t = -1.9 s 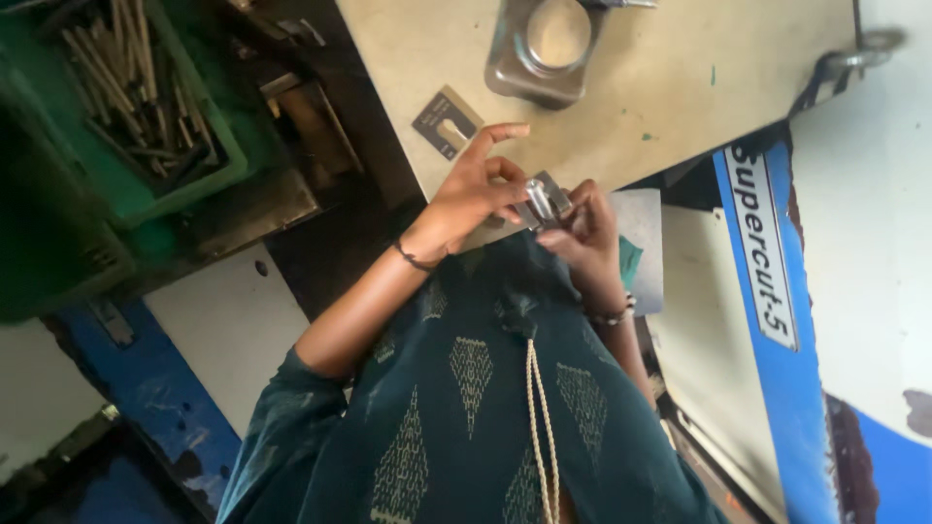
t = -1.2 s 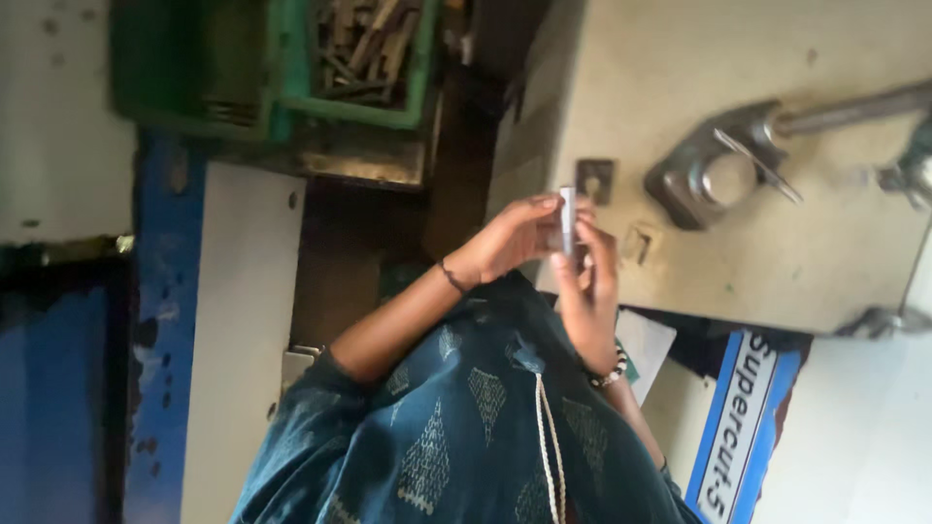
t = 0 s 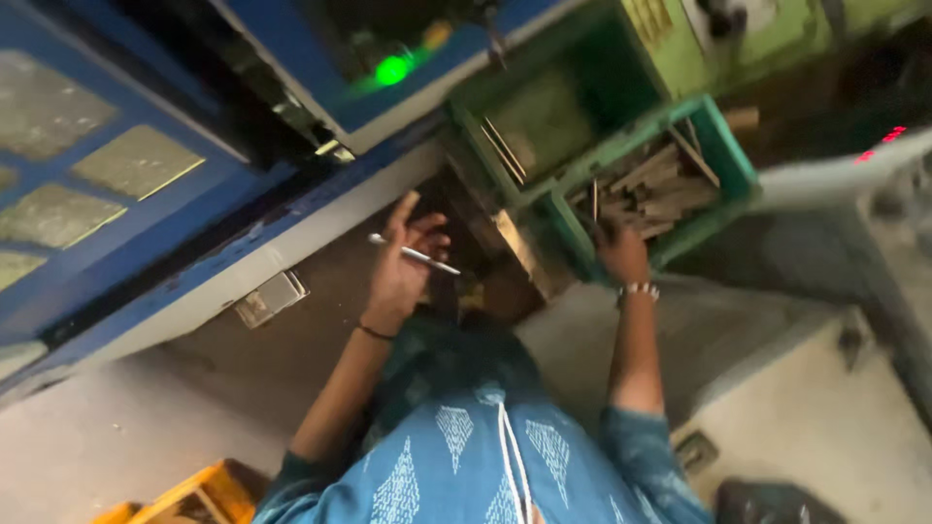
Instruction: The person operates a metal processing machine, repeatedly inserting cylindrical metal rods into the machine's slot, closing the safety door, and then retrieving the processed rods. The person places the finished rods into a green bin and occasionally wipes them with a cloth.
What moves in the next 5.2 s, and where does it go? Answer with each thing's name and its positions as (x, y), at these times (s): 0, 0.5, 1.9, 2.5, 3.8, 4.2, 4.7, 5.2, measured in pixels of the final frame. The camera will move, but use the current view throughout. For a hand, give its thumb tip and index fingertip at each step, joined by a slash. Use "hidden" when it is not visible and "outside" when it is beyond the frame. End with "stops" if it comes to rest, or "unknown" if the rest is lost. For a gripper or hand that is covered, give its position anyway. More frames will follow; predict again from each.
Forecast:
shiny machined metal rod: (414, 255) (214, 210) (253, 140) (250, 140) (273, 141) stops
dark unmachined metal rod: (596, 204) (642, 211) (200, 233) (213, 233) stops
left hand: (394, 220)/(411, 194) (234, 173)/(147, 168) (266, 129)/(248, 97) (261, 130)/(244, 97) (279, 127)/(247, 95) stops
right hand: (594, 228)/(599, 217) (645, 209)/(642, 209) (146, 209)/(155, 228) (167, 198)/(159, 201) (181, 188)/(177, 198) (175, 194)/(171, 204) stops

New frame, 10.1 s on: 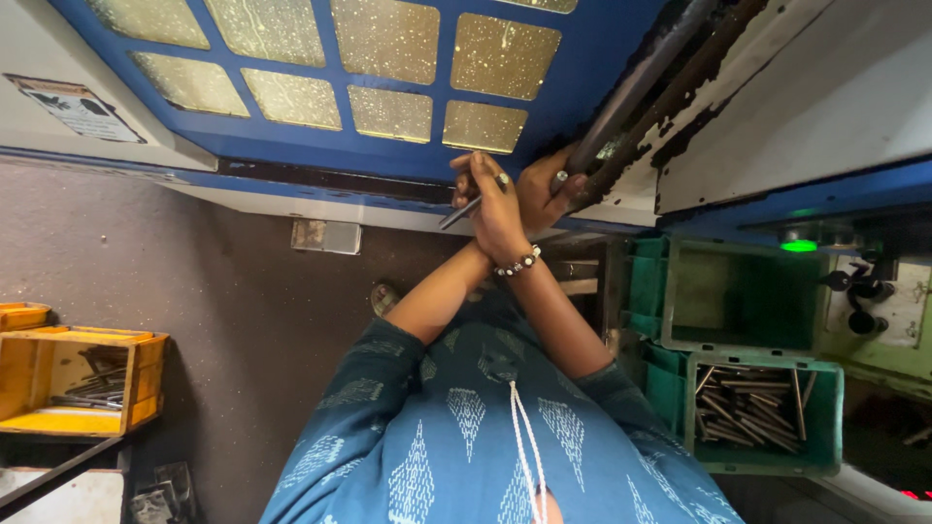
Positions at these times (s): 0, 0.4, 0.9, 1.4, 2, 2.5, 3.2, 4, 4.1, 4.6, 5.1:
dark unmachined metal rod: (469, 207) (471, 206) (459, 217) (447, 198) (459, 186) (454, 190) (452, 194) (455, 197) (456, 195) (464, 201) (459, 180)
right hand: (477, 155)/(456, 167) (479, 155)/(459, 167) (469, 156)/(451, 166) (464, 179)/(472, 153) (473, 170)/(496, 140) (467, 173)/(487, 142) (465, 172)/(479, 142) (462, 175)/(460, 161) (464, 175)/(460, 161) (492, 157)/(476, 156) (466, 172)/(460, 155)

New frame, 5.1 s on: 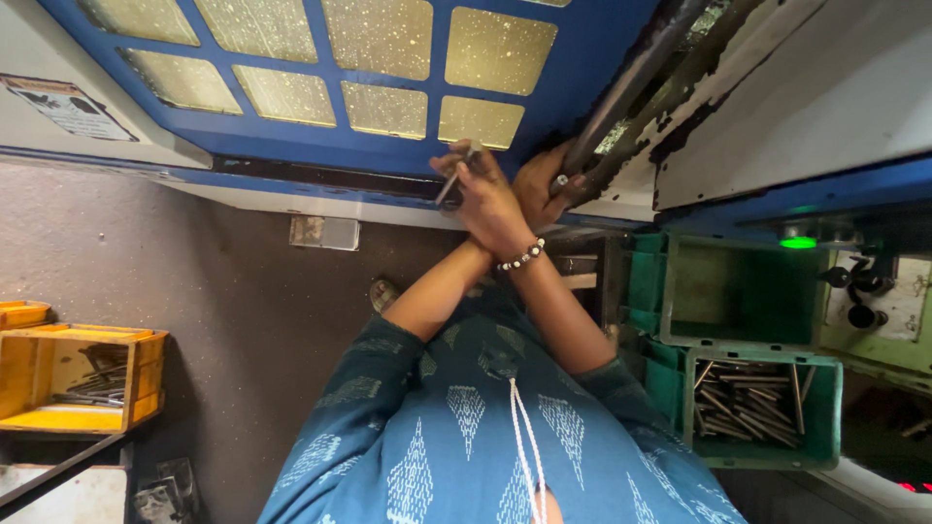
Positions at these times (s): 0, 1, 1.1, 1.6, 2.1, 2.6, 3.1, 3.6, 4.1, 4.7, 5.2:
dark unmachined metal rod: (454, 176) (431, 206) (429, 206) (434, 200) (441, 194) (447, 187) (456, 199) (459, 206) (453, 201) (458, 195) (454, 193)
right hand: (462, 168)/(456, 150) (419, 208)/(407, 195) (416, 211)/(404, 201) (420, 207)/(411, 198) (430, 193)/(416, 190) (470, 161)/(430, 180) (458, 178)/(449, 208) (462, 180)/(457, 216) (481, 151)/(441, 201) (485, 152)/(458, 191) (492, 146)/(455, 193)

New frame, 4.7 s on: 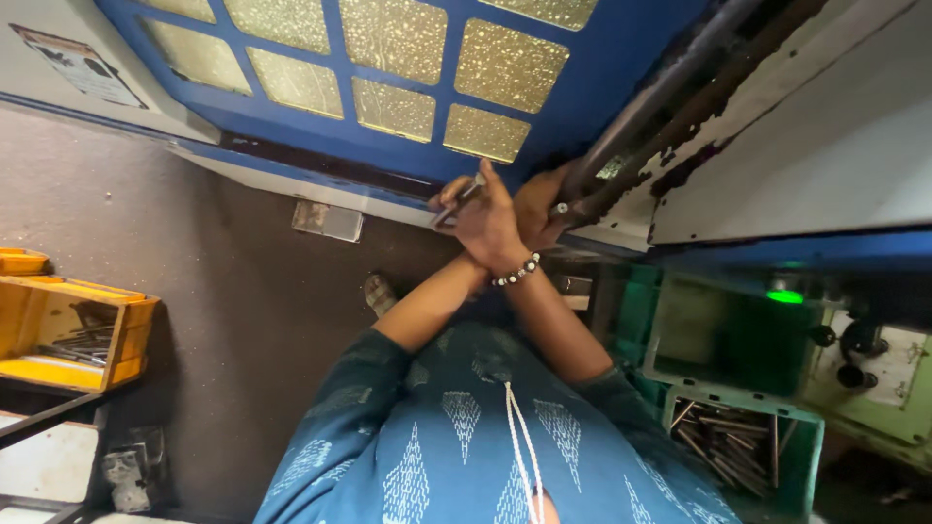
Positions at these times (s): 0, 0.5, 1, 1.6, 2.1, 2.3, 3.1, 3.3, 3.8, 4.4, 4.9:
shiny machined metal rod: (561, 208) (567, 206) (572, 195) (571, 192) (562, 204) (548, 216) (454, 190) (414, 183) (341, 165) (301, 157) (186, 114)
dark unmachined metal rod: (457, 202) (450, 201) (434, 195) (433, 193) (437, 168) (415, 161) (415, 164) (426, 162) (437, 141) (414, 110) (351, 42)
blue sliding safety door with windows: (390, 73) (390, 73) (390, 73) (390, 73) (390, 73) (380, 5) outside outside outside outside outside
left hand: (581, 212)/(583, 164) (582, 207)/(581, 164) (588, 200)/(586, 177) (536, 168)/(496, 161) (573, 214)/(568, 196) (559, 224)/(564, 201) (480, 196)/(481, 174) (439, 181)/(437, 159) (368, 151)/(366, 128) (331, 138)/(327, 125) (202, 80)/(211, 69)
right hand: (489, 164)/(457, 199) (497, 158)/(454, 200) (481, 160)/(436, 183) (490, 154)/(438, 165) (478, 129)/(435, 155) (446, 137)/(413, 165) (368, 175)/(361, 187) (376, 168)/(373, 175) (417, 125)/(408, 141) (417, 73)/(402, 85) outside

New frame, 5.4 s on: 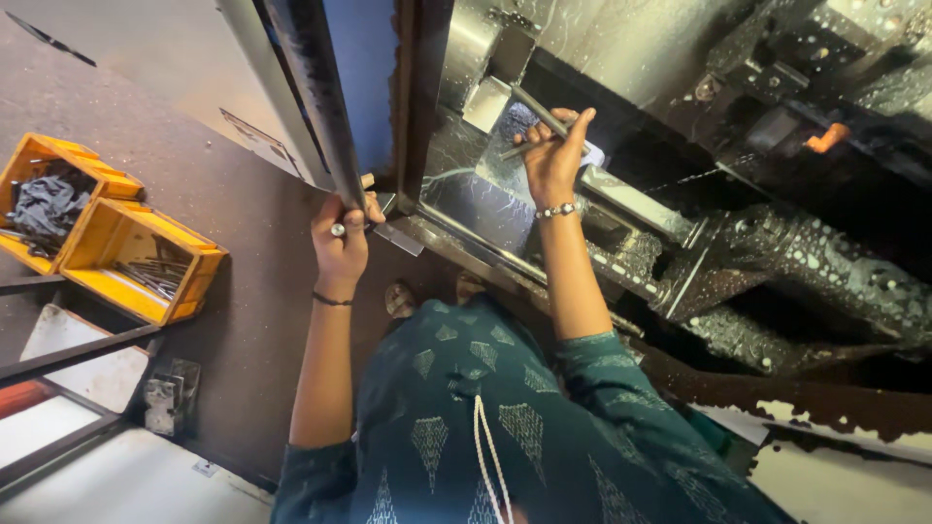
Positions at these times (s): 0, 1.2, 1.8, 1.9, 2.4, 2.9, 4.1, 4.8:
shiny machined metal rod: (338, 230) (339, 231) (341, 216) (343, 207) (402, 221) (547, 309) outside outside
dark unmachined metal rod: (523, 147) (528, 97) (528, 97) (528, 97) hidden hidden hidden hidden
shiny machined metal rod: (539, 111) (508, 132) (517, 142) (544, 200) outside outside outside outside
blue sliding safety door with windows: (349, 90) (351, 80) (361, 101) (360, 110) (375, 123) (499, 231) (592, 305) (592, 305)
left hand: (359, 213)/(367, 182) (360, 215)/(370, 186) (361, 198)/(372, 182) (363, 191)/(373, 183) (423, 214)/(442, 201) (574, 315)/(581, 297) outside outside
right hand: (598, 114)/(560, 119) (470, 135)/(554, 102) (489, 147)/(567, 121) (522, 189)/(583, 172) outside/(711, 515) outside outside outside

